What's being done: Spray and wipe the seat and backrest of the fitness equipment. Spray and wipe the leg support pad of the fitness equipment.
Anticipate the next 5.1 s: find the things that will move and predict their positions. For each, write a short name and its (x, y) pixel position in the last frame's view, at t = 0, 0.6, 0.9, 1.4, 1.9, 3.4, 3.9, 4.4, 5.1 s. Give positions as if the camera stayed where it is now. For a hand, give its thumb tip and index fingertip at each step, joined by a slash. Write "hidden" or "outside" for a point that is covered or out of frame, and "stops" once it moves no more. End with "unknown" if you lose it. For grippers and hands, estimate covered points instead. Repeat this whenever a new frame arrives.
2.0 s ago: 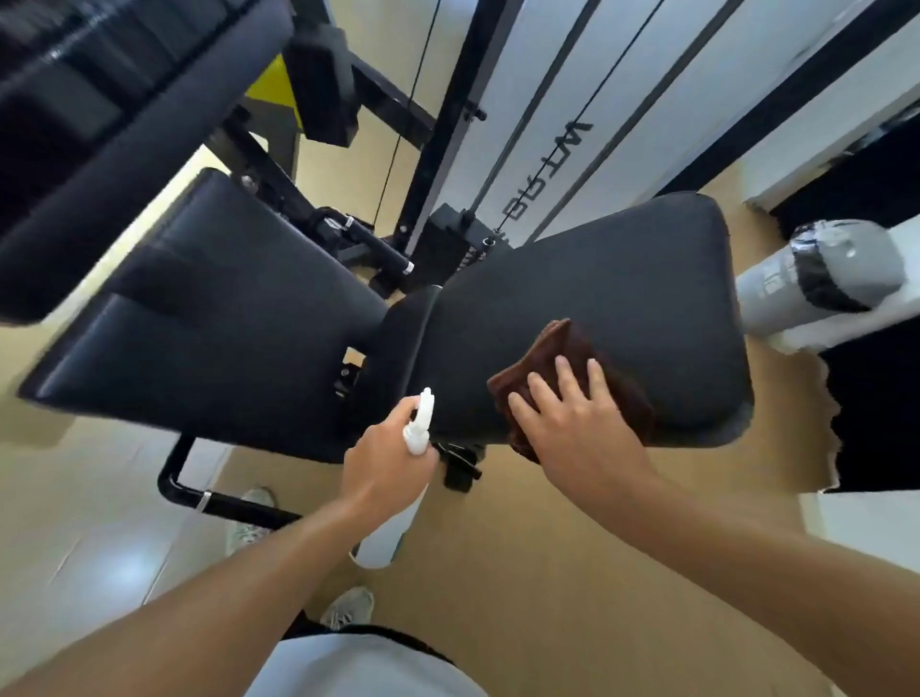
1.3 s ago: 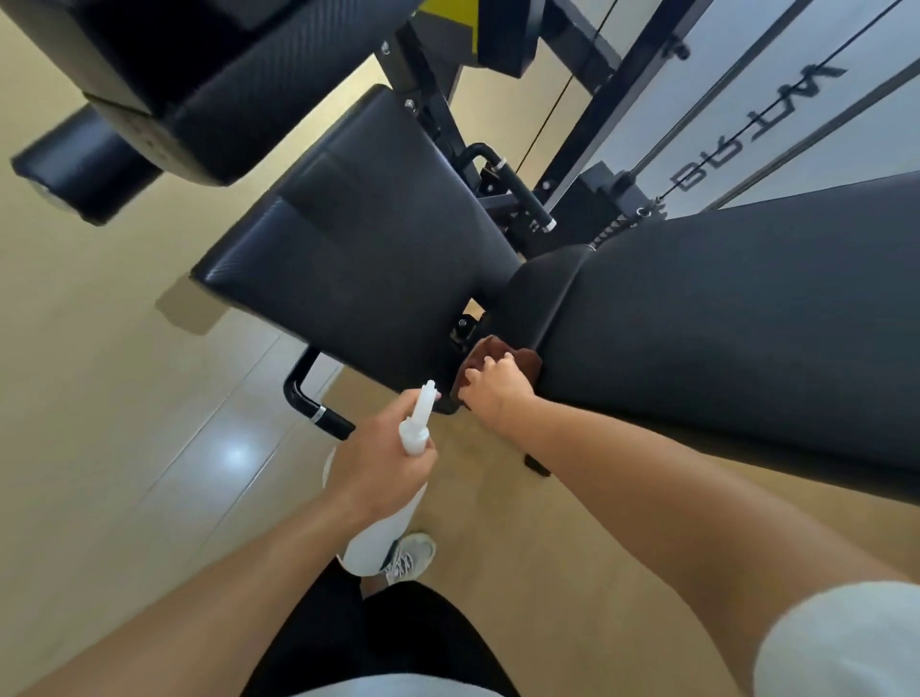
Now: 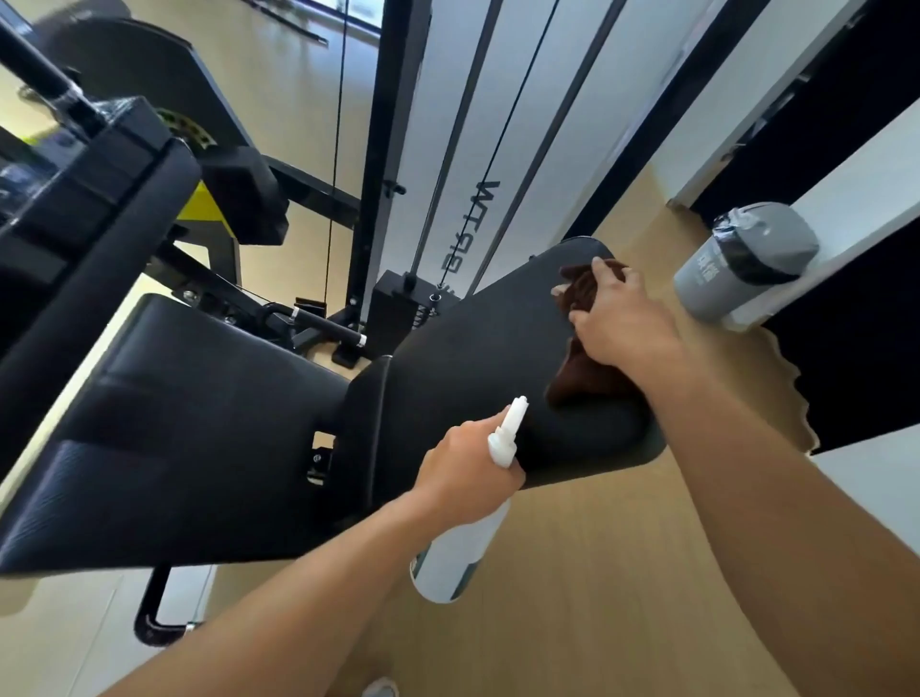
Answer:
white spray bottle: (463, 525) (429, 496) (495, 479) (500, 480) (507, 482) (232, 588) (333, 664) outside outside
brown cleaning cloth: (586, 333) (572, 285) (594, 352) (645, 363) (796, 427) (369, 476) (390, 467) (409, 477) outside
left hand: (509, 459)/(508, 437) (479, 431)/(473, 428) (534, 419)/(524, 417) (547, 419)/(537, 416) (552, 419)/(542, 419) (254, 519)/(255, 499) (329, 579)/(326, 562) (205, 693)/(164, 655) outside
right hand: (577, 309)/(601, 255) (547, 250)/(572, 230) (597, 337)/(612, 293) (708, 306)/(681, 313) (723, 275)/(756, 252) (338, 543)/(337, 531) (370, 525)/(355, 504) (388, 537)/(371, 537) outside

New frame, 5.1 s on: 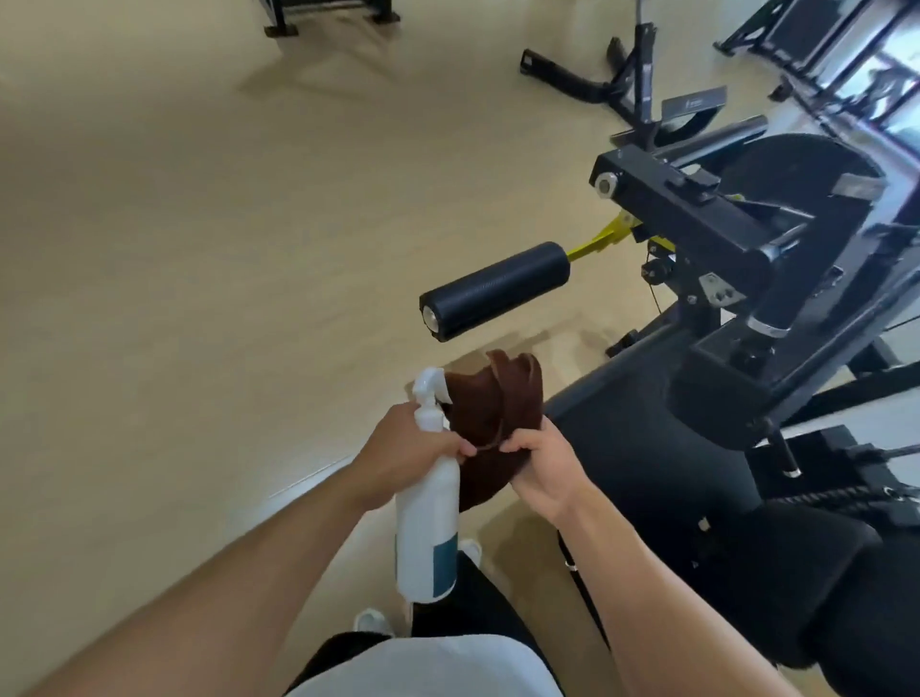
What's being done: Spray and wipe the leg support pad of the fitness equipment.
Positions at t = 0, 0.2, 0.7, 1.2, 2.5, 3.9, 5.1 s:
white spray bottle: (428, 503) (429, 421) (439, 295) (473, 224) (440, 366) (556, 342) (516, 338)
brown cleaning cloth: (493, 417) (479, 364) (501, 261) (509, 248) (485, 431) (594, 379) (648, 333)
left hand: (479, 448)/(458, 444) (475, 375)/(460, 371) (490, 273)/(480, 268) (514, 215)/(515, 210) (488, 382)/(493, 385) (597, 344)/(611, 333) (550, 323)/(565, 310)
right hand: (502, 453)/(483, 411) (486, 400)/(462, 360) (475, 296)/(476, 273) (505, 263)/(497, 265) (514, 452)/(500, 454) (634, 369)/(630, 373) (619, 344)/(649, 332)

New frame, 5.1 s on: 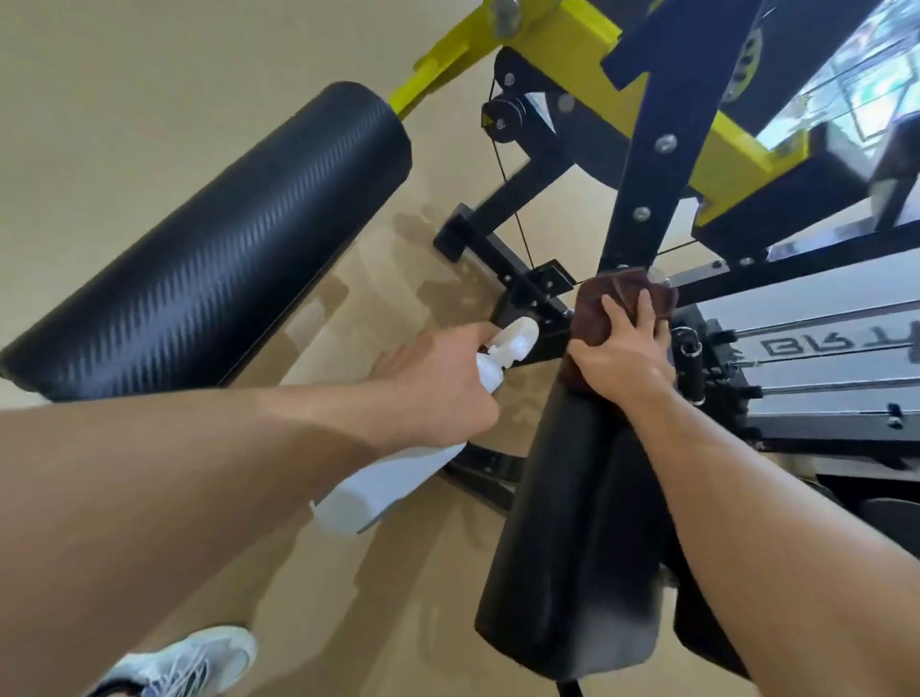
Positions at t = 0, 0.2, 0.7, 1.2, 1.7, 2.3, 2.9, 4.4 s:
white spray bottle: (410, 457) (396, 441) (403, 408) (422, 452) (364, 510) (361, 542) (413, 488) outside
brown cleaning cloth: (615, 313) (614, 380) (610, 277) (521, 465) (621, 285) (505, 572) (558, 337) (521, 611)
left hand: (485, 394)/(508, 343) (466, 383)/(491, 349) (462, 366)/(478, 337) (477, 417)/(498, 391) (434, 457)/(448, 455) (450, 477)/(480, 456) (397, 494)/(434, 460) outside/(211, 613)
right hand: (572, 344)/(605, 301) (570, 418)/(621, 369) (573, 314)/(587, 288) (526, 500)/(511, 487) (609, 295)/(637, 267) (484, 591)/(479, 561) (546, 335)/(569, 335) (438, 615)/(441, 627)

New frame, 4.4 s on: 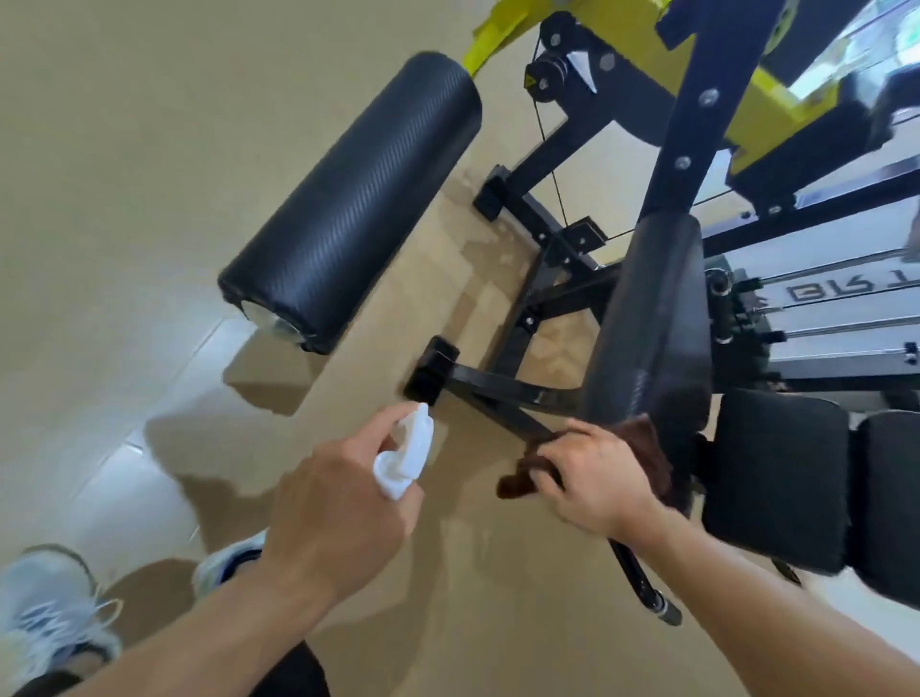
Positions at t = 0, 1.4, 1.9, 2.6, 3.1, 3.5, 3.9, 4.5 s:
white spray bottle: (395, 467) hidden outside outside outside (292, 38) (247, 166) (174, 341)
brown cleaning cloth: (597, 460) (802, 87) (599, 0) (538, 44) (562, 49) (579, 94) (537, 153) (502, 231)
right hand: (535, 463)/(534, 477) (755, 159)/(717, 149) outside (622, 49)/(591, 85) (650, 53)/(625, 93) (665, 85)/(633, 132) (622, 145)/(585, 192) (576, 220)/(548, 255)

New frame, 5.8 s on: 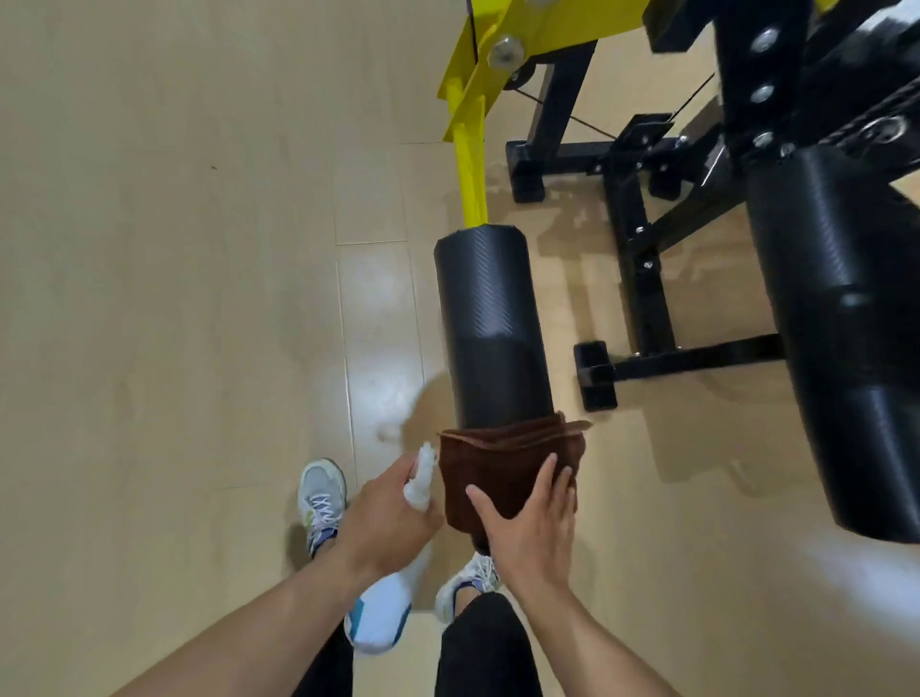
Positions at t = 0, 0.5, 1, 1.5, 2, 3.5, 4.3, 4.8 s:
white spray bottle: (392, 568) (391, 424) (414, 436) (416, 432) (432, 446) (423, 532) (453, 523) (455, 534)
brown cleaning cloth: (506, 467) (480, 374) (472, 270) (482, 348) (473, 268) (483, 430) (552, 482) (552, 494)
black cylindrical leg roller pad: (497, 366) (497, 366) (497, 366) (497, 366) (497, 366) (497, 366) (497, 394) (506, 397)
left hand: (433, 502)/(435, 475) (425, 387)/(432, 360) (440, 396)/(448, 379) (443, 405)/(451, 365) (453, 405)/(457, 384) (441, 493)/(437, 444) (467, 493)/(472, 440) (471, 504)/(470, 453)
right hand: (478, 481)/(563, 455) (458, 361)/(544, 328) (480, 238)/(522, 211) (460, 326)/(538, 295) (460, 246)/(453, 218) (494, 506)/(477, 505) (555, 497)/(545, 472) (564, 499)/(547, 476)

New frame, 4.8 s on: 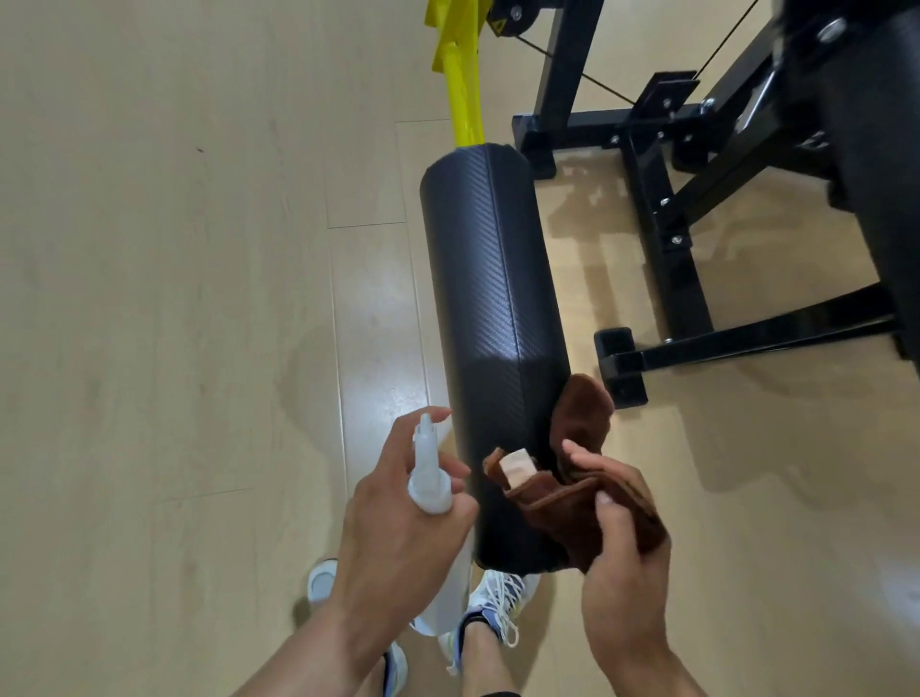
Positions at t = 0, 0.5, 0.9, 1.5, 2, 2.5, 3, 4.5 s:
white spray bottle: (437, 539) (477, 508) (473, 426) (454, 531) (471, 661) (455, 692) (405, 664) (394, 461)
brown cleaning cloth: (578, 481) (648, 478) (560, 465) (566, 468) (654, 467) (661, 455) (517, 520) (488, 243)
left hand: (462, 496)/(457, 420) (513, 432)/(515, 402) (519, 346)/(518, 322) (491, 452)/(493, 406) (509, 576)/(516, 533) (506, 607)/(513, 582) (474, 618)/(515, 523) (436, 393)/(424, 310)
right hand: (596, 488)/(570, 455) (694, 477)/(664, 422) (543, 490)/(586, 401) (570, 480)/(590, 462) (684, 465)/(680, 461) (702, 472)/(693, 467) (498, 536)/(489, 519) (461, 262)/(472, 213)

